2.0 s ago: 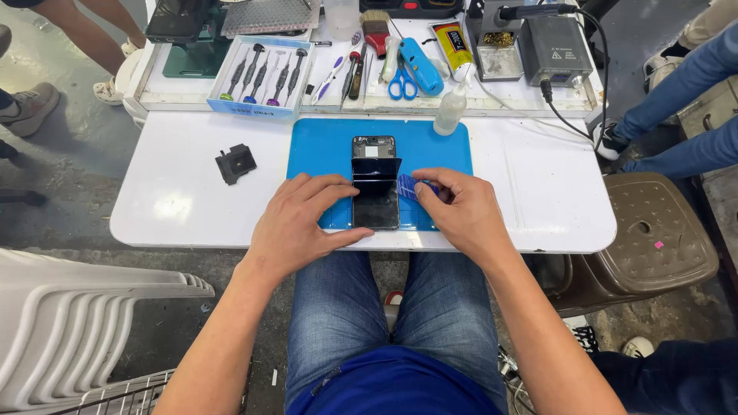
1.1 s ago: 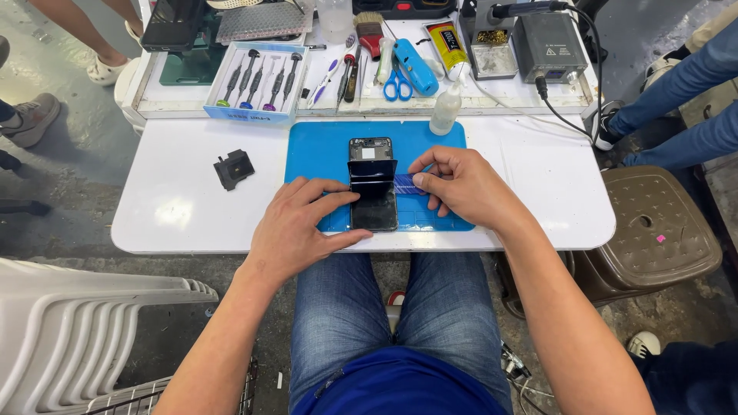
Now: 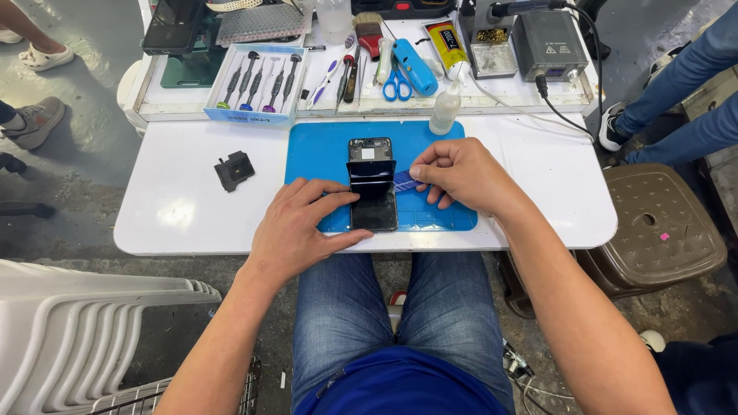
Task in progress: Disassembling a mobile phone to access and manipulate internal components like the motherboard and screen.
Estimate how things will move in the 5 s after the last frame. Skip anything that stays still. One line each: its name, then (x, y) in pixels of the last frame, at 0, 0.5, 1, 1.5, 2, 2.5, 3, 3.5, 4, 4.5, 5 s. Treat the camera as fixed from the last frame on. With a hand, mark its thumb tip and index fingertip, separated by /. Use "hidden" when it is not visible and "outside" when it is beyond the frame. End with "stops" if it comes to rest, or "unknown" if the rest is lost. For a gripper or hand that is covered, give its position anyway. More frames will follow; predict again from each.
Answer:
left hand: (367, 231)/(358, 199) (367, 232)/(358, 198) (368, 232)/(357, 198) (367, 231)/(358, 198) (368, 233)/(359, 199) (368, 232)/(359, 198) (369, 233)/(358, 193) (370, 241)/(340, 148) (375, 241)/(347, 132) stops

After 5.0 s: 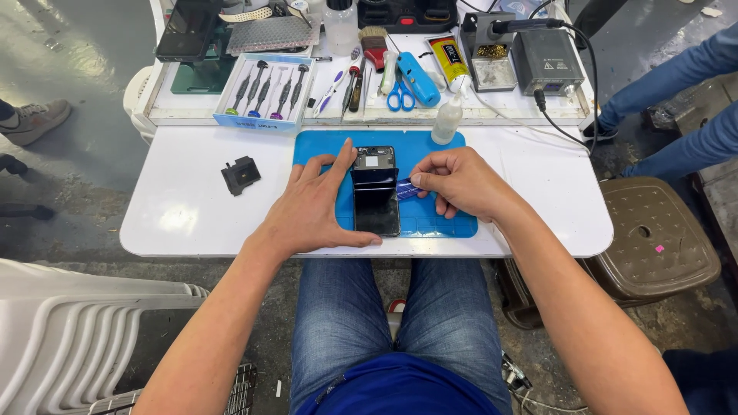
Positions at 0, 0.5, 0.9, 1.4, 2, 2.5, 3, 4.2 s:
blue plastic pry card: (411, 188) (409, 184) (412, 191) (413, 201) (414, 206) (413, 204) stops
right hand: (416, 181)/(411, 182) (409, 176)/(404, 179) (420, 188)/(416, 190) (424, 203)/(420, 203) (427, 208)/(424, 210) (421, 204)/(419, 205) (419, 200)/(415, 202) (418, 196)/(415, 197)

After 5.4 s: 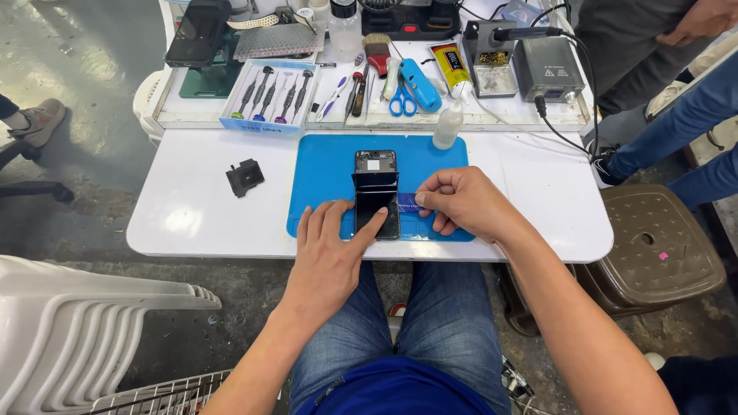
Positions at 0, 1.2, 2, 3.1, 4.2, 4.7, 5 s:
blue plastic pry card: (412, 203) (401, 209) (400, 208) (395, 211) (394, 212) (397, 215) (396, 219)
left hand: (366, 238)/(385, 213) (383, 238)/(364, 220) stops
right hand: (420, 201)/(417, 203) (409, 208)/(405, 209) (409, 208)/(405, 209) (401, 208)/(399, 208) (393, 204)/(393, 207) (399, 212)/(402, 214) (393, 215)/(398, 214)

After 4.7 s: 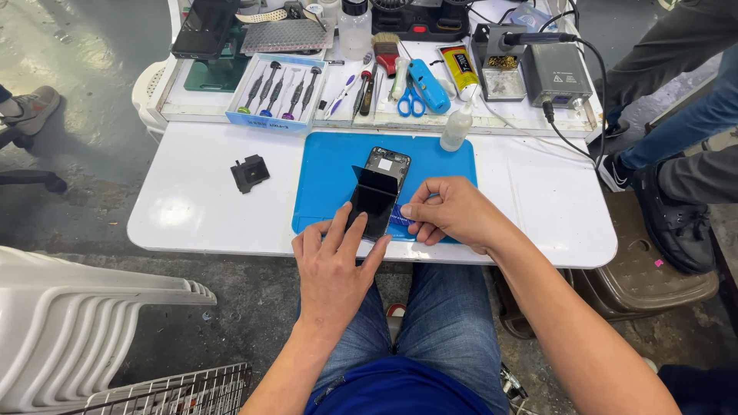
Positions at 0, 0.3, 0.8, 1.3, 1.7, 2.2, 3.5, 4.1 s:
blue plastic pry card: (402, 216) (401, 219) (404, 229) (405, 231) (404, 235) (406, 238) (405, 237) (425, 221)
left hand: (389, 238)/(364, 218) (388, 238)/(365, 219) (383, 241)/(365, 219) (369, 239)/(364, 224) stops
right hand: (404, 213)/(407, 215) (398, 215)/(403, 215) (403, 223)/(407, 222) (397, 223)/(401, 225) (401, 228)/(403, 230) (396, 231)/(401, 234) (394, 227)/(398, 230) (426, 211)/(425, 203)

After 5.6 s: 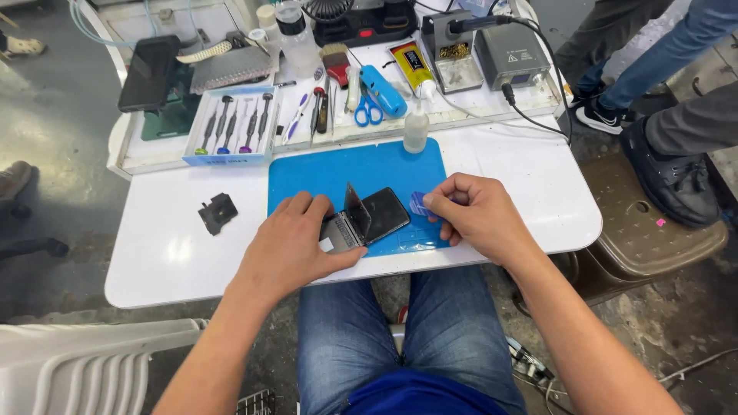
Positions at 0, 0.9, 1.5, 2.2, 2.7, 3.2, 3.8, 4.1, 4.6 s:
right hand: (428, 199)/(428, 205) (420, 210)/(421, 220) (420, 213)/(419, 219) (419, 210)/(419, 216) (422, 215)/(421, 221) (418, 211)/(417, 218) (414, 211)/(418, 219) stops

